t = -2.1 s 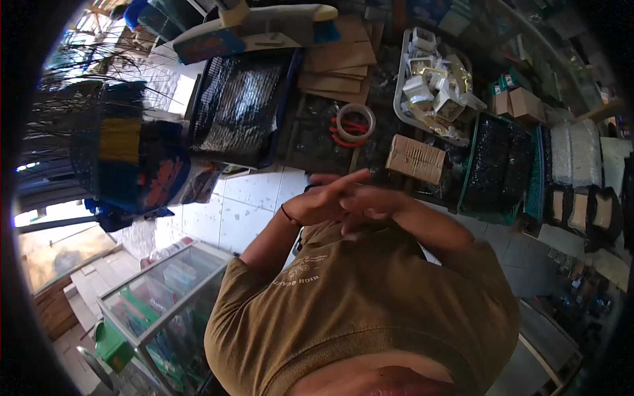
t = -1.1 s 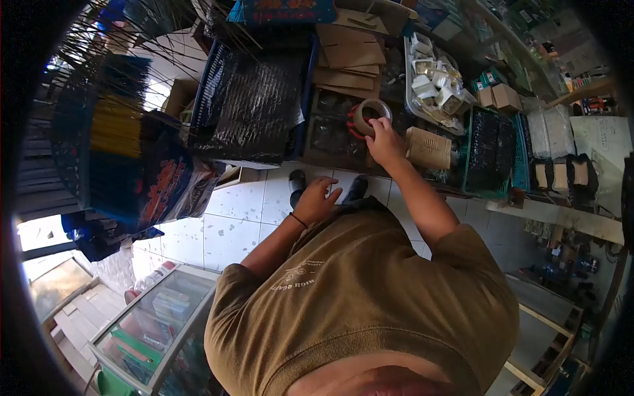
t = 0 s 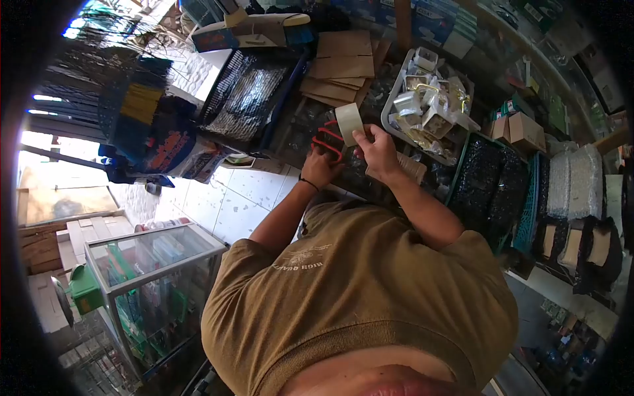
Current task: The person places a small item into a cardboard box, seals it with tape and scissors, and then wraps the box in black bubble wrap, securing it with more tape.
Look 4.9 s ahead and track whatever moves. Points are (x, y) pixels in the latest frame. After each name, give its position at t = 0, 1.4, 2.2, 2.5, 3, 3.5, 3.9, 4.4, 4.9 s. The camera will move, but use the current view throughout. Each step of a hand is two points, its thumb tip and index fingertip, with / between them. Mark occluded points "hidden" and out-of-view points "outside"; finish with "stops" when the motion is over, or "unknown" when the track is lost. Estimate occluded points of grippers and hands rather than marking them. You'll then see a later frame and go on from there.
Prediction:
roll of clear tape: (350, 124) (348, 107) (349, 86) (345, 71) (350, 74) stops
red-handled scissors: (329, 140) (314, 137) stops
black bubble wrap sheet: (250, 99) (250, 99) (250, 99) (250, 99) (246, 88) (251, 88) (249, 86) (264, 115) (349, 153)
left hand: (339, 166)/(333, 158) (325, 127)/(286, 131) (317, 132)/(307, 122) (313, 127)/(306, 120) (260, 104)/(254, 102) (265, 100)/(260, 100) (233, 88)/(232, 88) (278, 145)/(277, 136) (346, 190)/(339, 188)
right hand: (355, 131)/(355, 133) (344, 121)/(348, 114) (345, 100)/(350, 94) (338, 88)/(342, 82) (336, 99)/(341, 83) (354, 151)/(359, 144) (344, 167)/(348, 164) (358, 150)/(329, 166) (366, 157)/(360, 156)

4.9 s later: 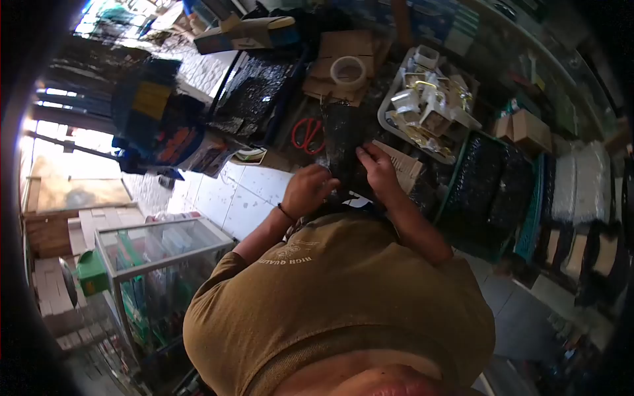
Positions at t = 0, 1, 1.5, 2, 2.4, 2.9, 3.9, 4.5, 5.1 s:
black bubble wrap sheet: (342, 148) (269, 177) (263, 196) (284, 209) (332, 228) (364, 240) (355, 231) (352, 233) (403, 253)
left hand: (335, 183)/(329, 181) (284, 138)/(296, 135) (288, 183)/(300, 174) (313, 208)/(322, 203) (359, 222)/(369, 211) (391, 226)/(393, 221) (378, 208)/(378, 205) (378, 208)/(376, 209) (424, 240)/(417, 227)
right hand: (357, 152)/(353, 151) (338, 181)/(337, 178) (296, 176)/(303, 175) (332, 192)/(333, 193) (387, 214)/(388, 215) (417, 224)/(416, 223) (384, 221)/(391, 217) (378, 229)/(381, 230) (416, 268)/(418, 265)

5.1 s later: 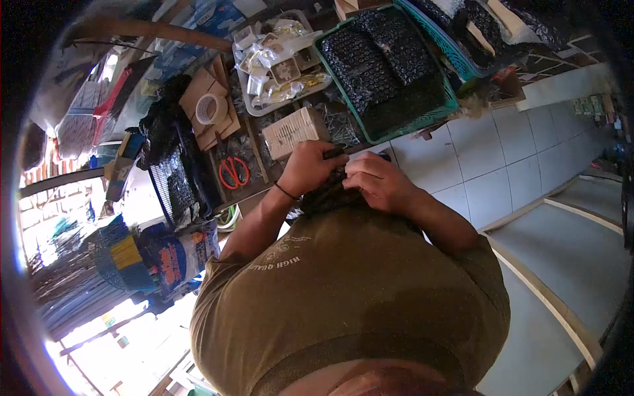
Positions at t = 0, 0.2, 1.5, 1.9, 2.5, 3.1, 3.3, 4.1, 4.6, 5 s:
black bubble wrap sheet: (332, 188) (341, 172) (255, 155) (253, 157) (254, 155) (255, 159) (255, 159) (261, 162) (275, 160) (270, 158)
stack of flat cardboard pieces: (205, 101) (205, 101) (202, 100) (202, 97) (193, 98) (184, 107) (180, 110) (199, 103) (197, 102) (194, 111)
left hand: (346, 159)/(335, 155) (350, 143)/(341, 138) (225, 102)/(203, 97) (222, 101)/(204, 101) (205, 109)/(193, 112) (186, 118)/(180, 121) (179, 123)/(173, 125) (237, 119)/(210, 108) (218, 115)/(199, 109) (272, 146)/(280, 122)
right hand: (359, 188)/(349, 185) (364, 157)/(365, 149) (260, 161)/(270, 152) (261, 165)/(269, 153) (263, 160)/(268, 148) (263, 165)/(271, 153) (262, 166)/(267, 154) (269, 172)/(276, 158) (282, 169)/(287, 156) (277, 152)/(279, 141)

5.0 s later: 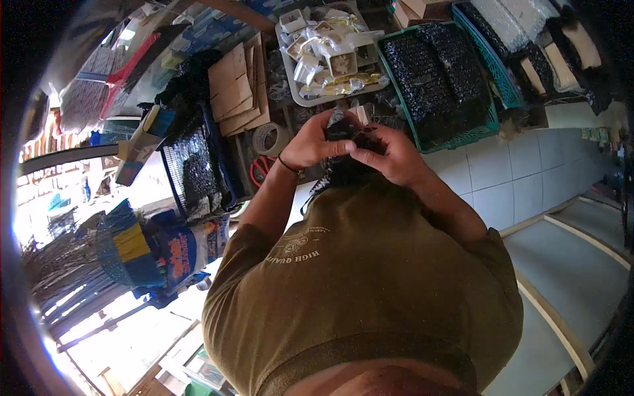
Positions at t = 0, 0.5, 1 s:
left hand: (355, 146)/(359, 122) (345, 134)/(349, 129) (352, 148)/(350, 138)
right hand: (354, 153)/(352, 141) (357, 134)/(357, 129) (359, 128)/(362, 123)

